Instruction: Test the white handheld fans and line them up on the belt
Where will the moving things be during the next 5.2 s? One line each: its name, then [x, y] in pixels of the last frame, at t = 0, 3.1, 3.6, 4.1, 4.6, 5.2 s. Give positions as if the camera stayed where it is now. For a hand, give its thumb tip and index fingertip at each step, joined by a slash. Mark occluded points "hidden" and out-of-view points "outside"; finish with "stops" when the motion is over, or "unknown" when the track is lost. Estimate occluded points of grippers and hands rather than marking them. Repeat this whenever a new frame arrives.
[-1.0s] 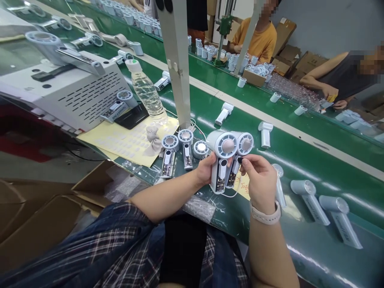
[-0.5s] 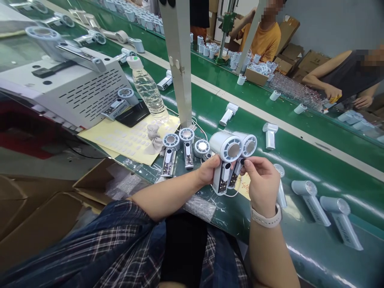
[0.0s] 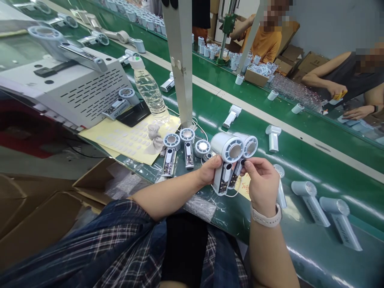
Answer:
white handheld fan: [227, 160] [242, 157] [245, 159] [243, 162] [239, 159] [242, 161]
white handheld fan: [244, 158] [262, 179] [266, 181] [268, 183] [262, 186] [267, 188]
left hand: [219, 156]/[230, 170] [241, 180]/[244, 159] [246, 182]/[244, 168] [245, 182]/[243, 169] [243, 173]/[242, 165] [246, 175]/[244, 166]
right hand: [245, 159]/[246, 163] [248, 182]/[246, 172] [256, 194]/[256, 182] [258, 193]/[255, 185] [256, 189]/[250, 187] [258, 192]/[256, 184]

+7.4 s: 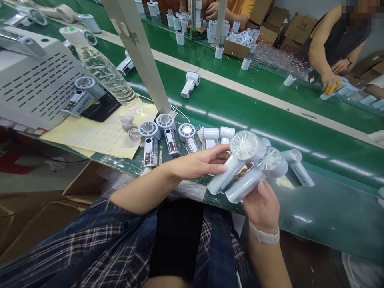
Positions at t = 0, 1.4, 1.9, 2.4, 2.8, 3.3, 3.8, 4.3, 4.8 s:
white handheld fan: [235, 161] [221, 169] [207, 190] [158, 144] [217, 167] [273, 182] [356, 204] stops
white handheld fan: [259, 174] [244, 177] [249, 209] [268, 169] [228, 183] [283, 199] outside stops
white handheld fan: [149, 142] [149, 142] [149, 142] [149, 142] [149, 142] [149, 143] [131, 139] [141, 173] [165, 154]
white handheld fan: [190, 83] [190, 83] [190, 83] [190, 83] [190, 83] [190, 83] [190, 83] [187, 60] [172, 168]
left hand: [228, 173]/[241, 158] [213, 183]/[211, 165] [171, 229]/[198, 188] [159, 147]/[150, 120] [221, 180]/[219, 153] [156, 146]/[154, 130] [142, 149]/[148, 137] [146, 159]/[166, 167] [154, 146]/[187, 148]
right hand: [260, 179]/[249, 173] [247, 182]/[242, 172] [238, 230]/[245, 203] [249, 190]/[256, 164] [217, 206]/[234, 155] unknown

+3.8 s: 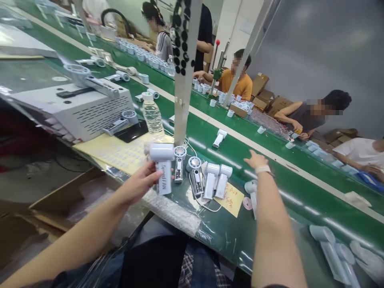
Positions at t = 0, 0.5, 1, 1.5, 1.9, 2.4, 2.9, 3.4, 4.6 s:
white handheld fan: [163, 164] [163, 192] [189, 176] [198, 186] [183, 174] [188, 177] [185, 177] [183, 179] [173, 173]
white handheld fan: [220, 138] [218, 130] [207, 180] [212, 185] [198, 175] [202, 175] [198, 174] [198, 174] [184, 171]
white charging cable: [209, 209] [209, 209] [215, 210] [211, 215] [202, 221] [193, 218] [191, 220] [197, 214] [198, 213]
left hand: [161, 172]/[167, 163] [162, 181]/[171, 192] [178, 172]/[196, 178] [193, 181]/[204, 190] [165, 172]/[190, 179] [171, 176]/[196, 184] [166, 170]/[192, 181] [163, 178]/[192, 187] [157, 171]/[179, 181]
right hand: [239, 155]/[243, 152] [218, 137]/[218, 137] [224, 199]/[220, 190] [223, 208]/[222, 206] [208, 217]/[209, 206] [197, 211]/[193, 226] [194, 214]/[189, 224] [204, 208]/[199, 227] [208, 172]/[204, 173]

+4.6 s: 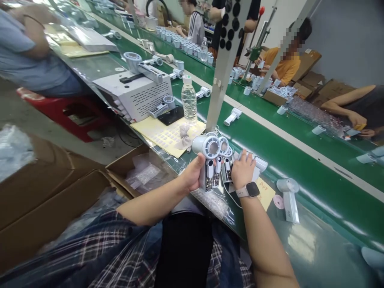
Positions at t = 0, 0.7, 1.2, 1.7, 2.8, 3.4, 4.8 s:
white handheld fan: [208, 158] [222, 172] [218, 167] hidden [238, 182] [234, 179] [239, 183]
white handheld fan: [221, 158] [217, 197] [231, 172] [238, 160] [263, 192] [263, 194] [259, 197]
white wiping cloth: [235, 158] [228, 181] [238, 171] hidden hidden hidden [227, 166]
left hand: [196, 154]/[212, 167] [218, 166]/[234, 178] [206, 158]/[222, 178] unknown
right hand: [236, 163]/[232, 164] [224, 181]/[228, 190] [237, 169]/[242, 176] [227, 192]/[229, 171] [255, 204]/[251, 196] [258, 203]/[251, 198] [270, 202]/[249, 195]

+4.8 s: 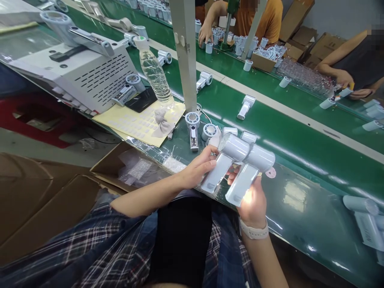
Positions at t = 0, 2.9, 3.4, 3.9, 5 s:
white handheld fan: [225, 160] hidden [328, 197] [345, 206] [345, 206]
white handheld fan: [193, 129] [193, 129] [193, 129] [182, 125] [209, 155]
white handheld fan: [250, 171] [249, 173] [363, 210] stops
white handheld fan: [245, 106] [245, 106] [245, 106] [284, 111] [230, 161]
right hand: [261, 174]/[239, 171] [244, 181]/[248, 152] [320, 194]/[334, 189] [261, 122]/[266, 122] [249, 173]/[249, 173]

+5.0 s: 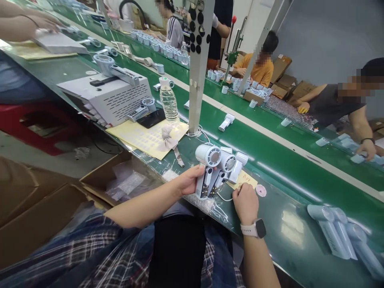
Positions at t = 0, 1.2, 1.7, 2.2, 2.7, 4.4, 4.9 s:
white handheld fan: [206, 166] [196, 157] [191, 152] [188, 161] [198, 178] [181, 177] [182, 179]
white handheld fan: [223, 171] [210, 151] [205, 145] [198, 156] [204, 182] [188, 170] [193, 173]
white charging cable: [226, 199] [206, 192] [212, 185] [213, 189] hidden hidden hidden
white wiping cloth: hidden hidden hidden [220, 159] [220, 177] [210, 169] [214, 172]
left hand: [202, 168]/[213, 170] [178, 150]/[203, 164] [172, 144]/[198, 158] [175, 155]/[195, 168] [184, 174]/[202, 191] [162, 173]/[187, 189] [162, 171]/[187, 189]
right hand: [241, 189]/[240, 189] [211, 185]/[207, 198] [220, 192]/[215, 203] [217, 161]/[213, 166] [217, 165]/[214, 158] [203, 163]/[202, 152] [210, 167]/[209, 153]

